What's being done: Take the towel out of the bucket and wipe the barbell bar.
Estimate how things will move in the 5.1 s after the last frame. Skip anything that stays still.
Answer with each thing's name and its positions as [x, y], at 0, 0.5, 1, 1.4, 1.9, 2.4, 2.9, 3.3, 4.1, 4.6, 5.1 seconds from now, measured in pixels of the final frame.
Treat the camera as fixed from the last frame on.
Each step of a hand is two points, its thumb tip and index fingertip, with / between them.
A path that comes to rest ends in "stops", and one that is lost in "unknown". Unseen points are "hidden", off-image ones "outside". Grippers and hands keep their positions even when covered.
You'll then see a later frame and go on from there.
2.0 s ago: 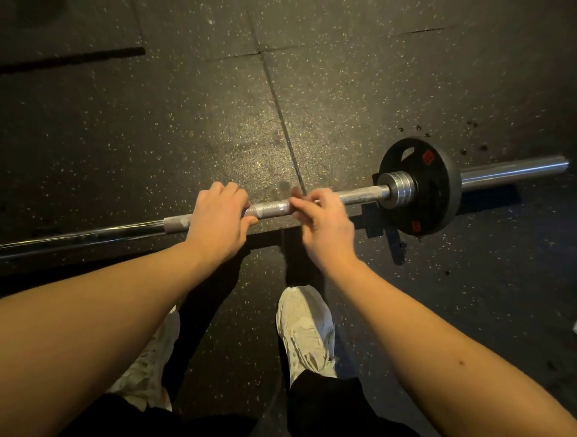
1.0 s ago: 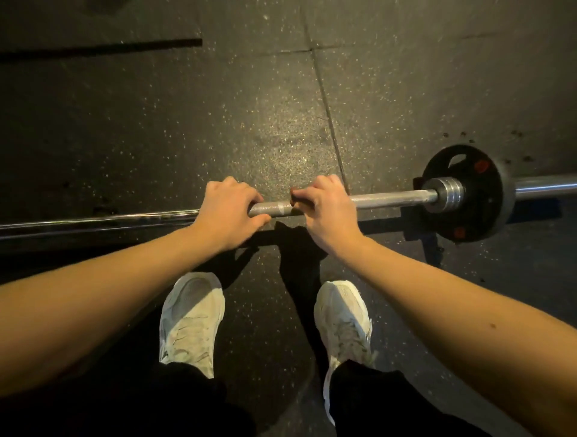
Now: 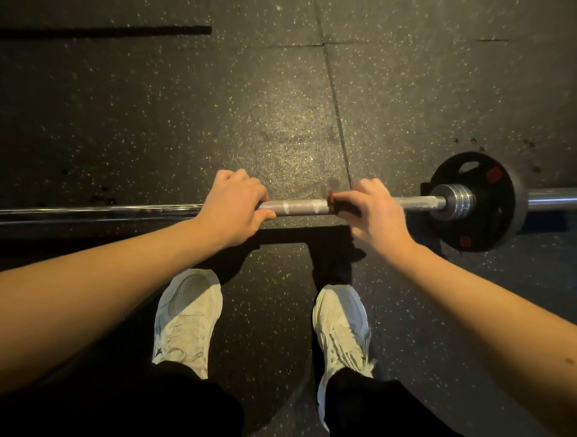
small reddish-brown towel: [336, 203] [333, 205] [331, 206] [331, 201] [317, 200] [301, 203] [291, 205] [281, 220] [282, 233] [313, 203] [270, 205]
left hand: [277, 208]/[267, 199] [278, 207]/[269, 196] [277, 206]/[267, 197] [268, 210]/[262, 190] [241, 209]/[234, 197] [242, 209]/[235, 197] [242, 208]/[233, 196] [252, 212]/[252, 178] [275, 220]/[271, 231] [244, 206]/[241, 193] [241, 207]/[240, 194]
right hand: [343, 214]/[337, 195] [342, 217]/[342, 212] [330, 213]/[330, 201] [337, 206]/[331, 195] [324, 204]/[319, 194] [309, 209]/[306, 203] [298, 213]/[295, 206] [268, 226]/[283, 197] [270, 244]/[282, 220] [312, 211]/[320, 197] [276, 207]/[275, 201]

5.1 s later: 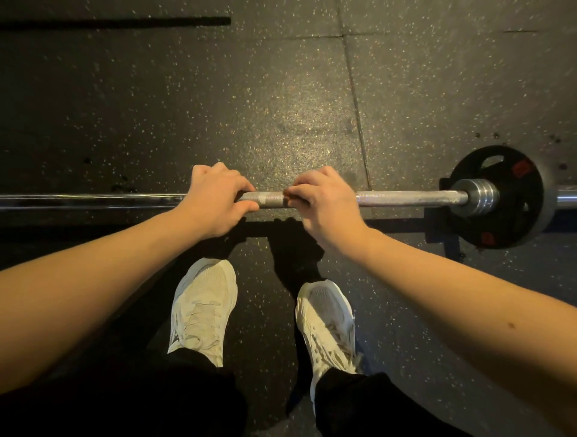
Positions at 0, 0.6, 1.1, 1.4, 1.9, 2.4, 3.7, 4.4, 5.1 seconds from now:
small reddish-brown towel: [288, 197] [322, 197] [294, 197] [297, 199] [281, 201] [279, 204] [322, 211] [326, 202] [317, 206]
right hand: [294, 199]/[293, 193] [329, 198]/[324, 192] [301, 192]/[298, 197] [306, 196]/[296, 197] [287, 210]/[285, 206] [288, 210]/[284, 203] [321, 216]/[325, 208] [320, 205]/[322, 199] [312, 207]/[317, 202]

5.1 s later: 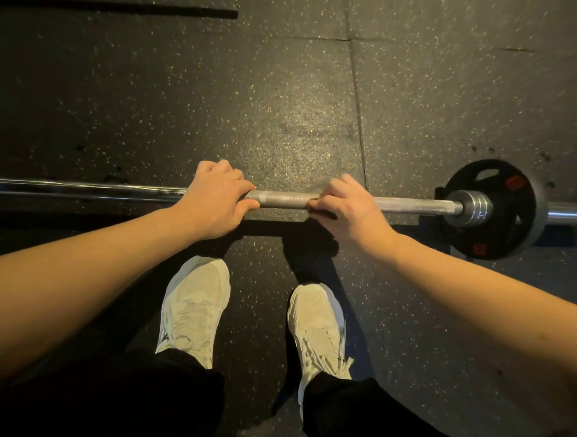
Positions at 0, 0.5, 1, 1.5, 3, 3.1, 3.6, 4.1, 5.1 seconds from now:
small reddish-brown towel: [317, 210] [317, 208] [313, 201] [288, 204] [268, 202] [279, 207] [278, 195] [269, 201] [257, 198]
left hand: [258, 198]/[255, 190] [259, 199]/[255, 190] [259, 200]/[257, 190] [249, 201]/[241, 190] [238, 200]/[231, 184] [237, 201]/[230, 185] [238, 203]/[231, 187] [236, 199]/[228, 188] [236, 196]/[227, 184]
right hand: [312, 211]/[317, 206] [315, 213]/[318, 205] [311, 204]/[311, 197] [287, 209]/[286, 200] [274, 213]/[270, 205] [285, 214]/[283, 206] [272, 203]/[275, 191] [269, 196]/[262, 190] [260, 202]/[253, 197]

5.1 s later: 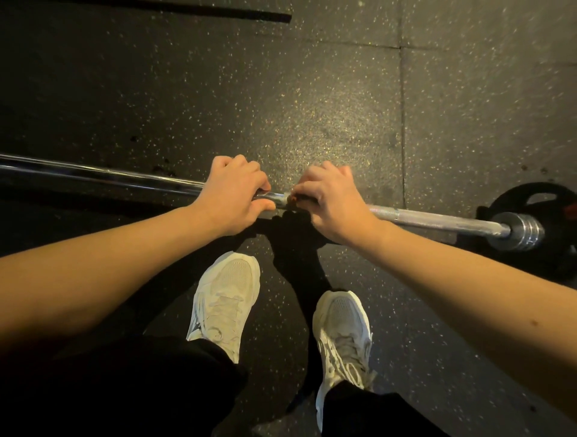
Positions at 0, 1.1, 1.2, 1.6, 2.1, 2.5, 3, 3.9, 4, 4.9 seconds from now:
small reddish-brown towel: [297, 200] [304, 205] [292, 205] [293, 208] [285, 208] [305, 186] [288, 201] [290, 205] [292, 208] [304, 211]
right hand: [300, 204]/[293, 198] [311, 209]/[301, 204] [302, 209]/[292, 205] [301, 214]/[293, 210] [296, 214]/[289, 213] [303, 185]/[298, 178] [292, 205]/[285, 199] [294, 209]/[287, 204] [298, 210]/[290, 206] [314, 212]/[304, 213]

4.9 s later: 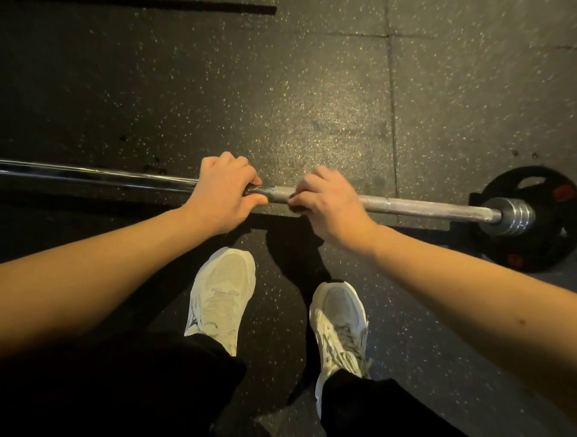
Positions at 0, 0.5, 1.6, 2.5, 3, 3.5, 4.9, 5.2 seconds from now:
small reddish-brown towel: [297, 205] [312, 203] [301, 189] [374, 203] [358, 199] [486, 215] [413, 205] [407, 206]
left hand: [268, 194]/[261, 180] [269, 194]/[261, 181] [270, 195]/[262, 182] [305, 201]/[301, 184] [325, 203]/[323, 190] [338, 214]/[340, 191] [381, 219]/[372, 195] [378, 217]/[371, 199]
right hand: [306, 205]/[297, 206] [318, 202]/[310, 199] [301, 186]/[300, 181] [382, 210]/[383, 196] [359, 208]/[362, 193] [491, 209]/[503, 203] [399, 213]/[412, 197] [399, 219]/[413, 197]

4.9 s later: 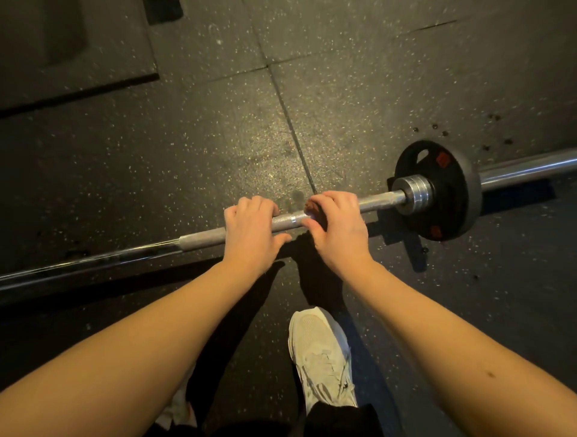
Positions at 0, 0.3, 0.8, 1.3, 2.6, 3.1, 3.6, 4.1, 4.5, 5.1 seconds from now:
small reddish-brown towel: [315, 211] [313, 213] [313, 208] [326, 198] [377, 217] [382, 197] [372, 218] [330, 241] [340, 239] [317, 212]
left hand: [293, 233]/[276, 214] [291, 232]/[276, 218] [293, 228]/[273, 217] [292, 220]/[276, 217] [310, 222]/[292, 210] [300, 214]/[289, 210] stops
right hand: [304, 223]/[312, 204] [311, 228]/[314, 204] [301, 225]/[307, 205] [311, 212]/[312, 190] [374, 208]/[382, 186] [379, 202]/[386, 187] [380, 210]/[386, 196] [345, 221]/[353, 222] [354, 218]/[360, 212] [321, 211]/[316, 207]

